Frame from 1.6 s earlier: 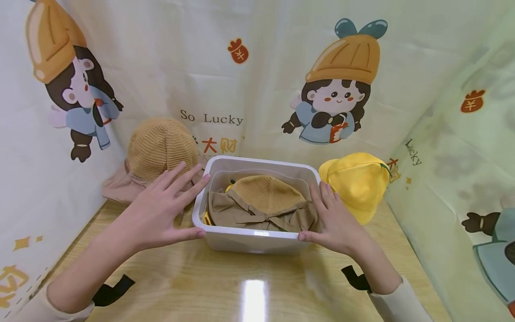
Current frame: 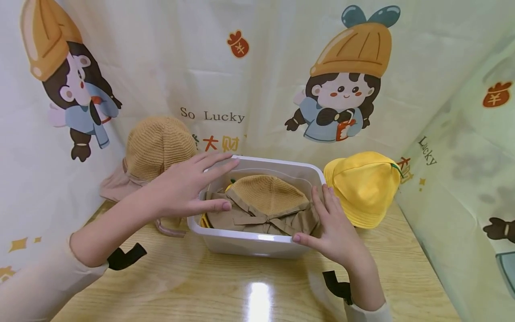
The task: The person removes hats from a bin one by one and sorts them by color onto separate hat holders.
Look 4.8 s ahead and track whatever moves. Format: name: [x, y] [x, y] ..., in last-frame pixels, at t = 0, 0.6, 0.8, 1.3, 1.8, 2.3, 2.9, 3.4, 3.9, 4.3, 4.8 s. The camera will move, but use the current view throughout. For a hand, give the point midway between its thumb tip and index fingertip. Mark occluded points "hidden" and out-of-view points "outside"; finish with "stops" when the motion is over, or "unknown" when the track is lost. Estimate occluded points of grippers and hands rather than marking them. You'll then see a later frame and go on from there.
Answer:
left hand: [233, 184] [253, 185] [258, 182] [268, 182] [277, 178] [286, 176] [292, 176] [292, 176] [289, 184] [289, 189] [287, 194]

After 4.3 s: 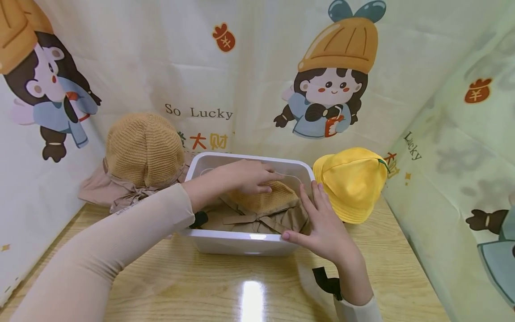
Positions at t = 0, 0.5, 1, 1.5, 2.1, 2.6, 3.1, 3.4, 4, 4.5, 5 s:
tan woven hat with khaki brim and bow: [258, 204] [258, 204] [258, 204] [262, 205] [263, 204] [262, 199] [264, 196] [267, 192] [251, 173] [228, 152] [195, 135]
left hand: [278, 186] [276, 191] [275, 204] [277, 191] [273, 180] [265, 169] [270, 166] [273, 161] [268, 135] [235, 105] [203, 79]

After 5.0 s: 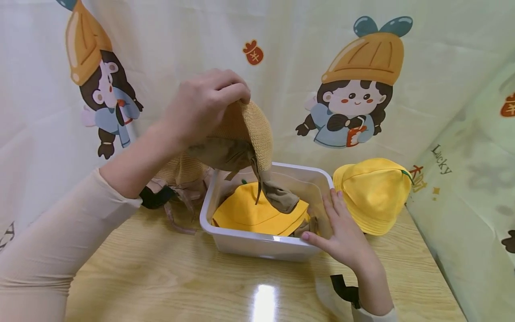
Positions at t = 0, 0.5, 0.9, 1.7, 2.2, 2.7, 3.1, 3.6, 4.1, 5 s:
tan woven hat with khaki brim and bow: [231, 139] [202, 128] [188, 119] [174, 123] [178, 129] [179, 132] [180, 133] [181, 136] [180, 133] [176, 132]
left hand: [236, 92] [206, 74] [186, 58] [165, 64] [169, 72] [169, 74] [159, 76] [187, 107] [187, 103] [144, 79]

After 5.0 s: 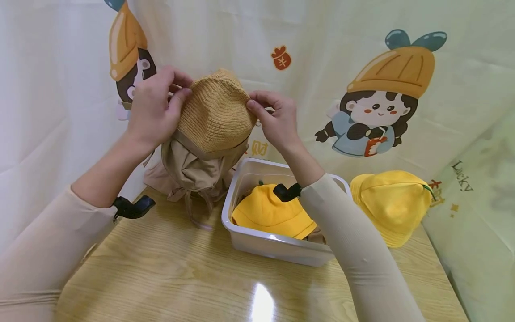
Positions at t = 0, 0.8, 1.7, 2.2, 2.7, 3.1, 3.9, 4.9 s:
tan woven hat with khaki brim and bow: [209, 133] [202, 137] [204, 147] [203, 148] [200, 148] [199, 148] [199, 152] [196, 153]
left hand: [186, 82] [177, 88] [226, 118] [220, 124] [206, 124] [205, 128] [206, 137] [201, 141]
right hand: [246, 98] [231, 107] [228, 114] [222, 116] [200, 114] [200, 118] [201, 129] [200, 137]

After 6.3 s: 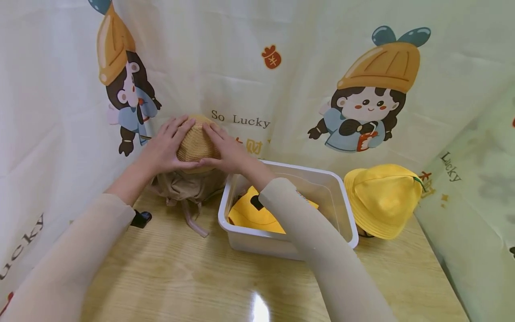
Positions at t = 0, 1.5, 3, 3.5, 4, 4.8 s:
left hand: [193, 143] [249, 222] unknown
right hand: [200, 141] [250, 184] [257, 197] [256, 194] [257, 191] [264, 185]

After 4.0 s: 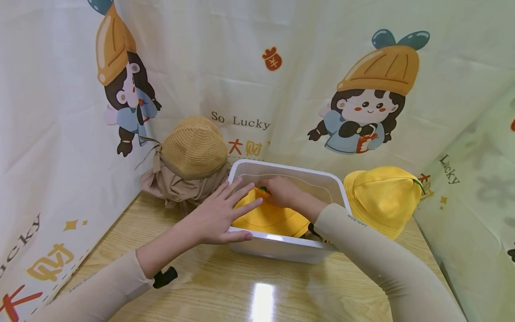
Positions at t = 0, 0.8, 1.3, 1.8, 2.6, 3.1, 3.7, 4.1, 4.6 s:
yellow bucket hat with green sprout: [270, 215] [270, 212] [272, 205] [277, 197] [294, 181] [311, 168] [341, 140] [378, 129] [418, 141]
right hand: [257, 192] [265, 186] [273, 177] [285, 169] [303, 150] [332, 131] [378, 92] [424, 75] [475, 84]

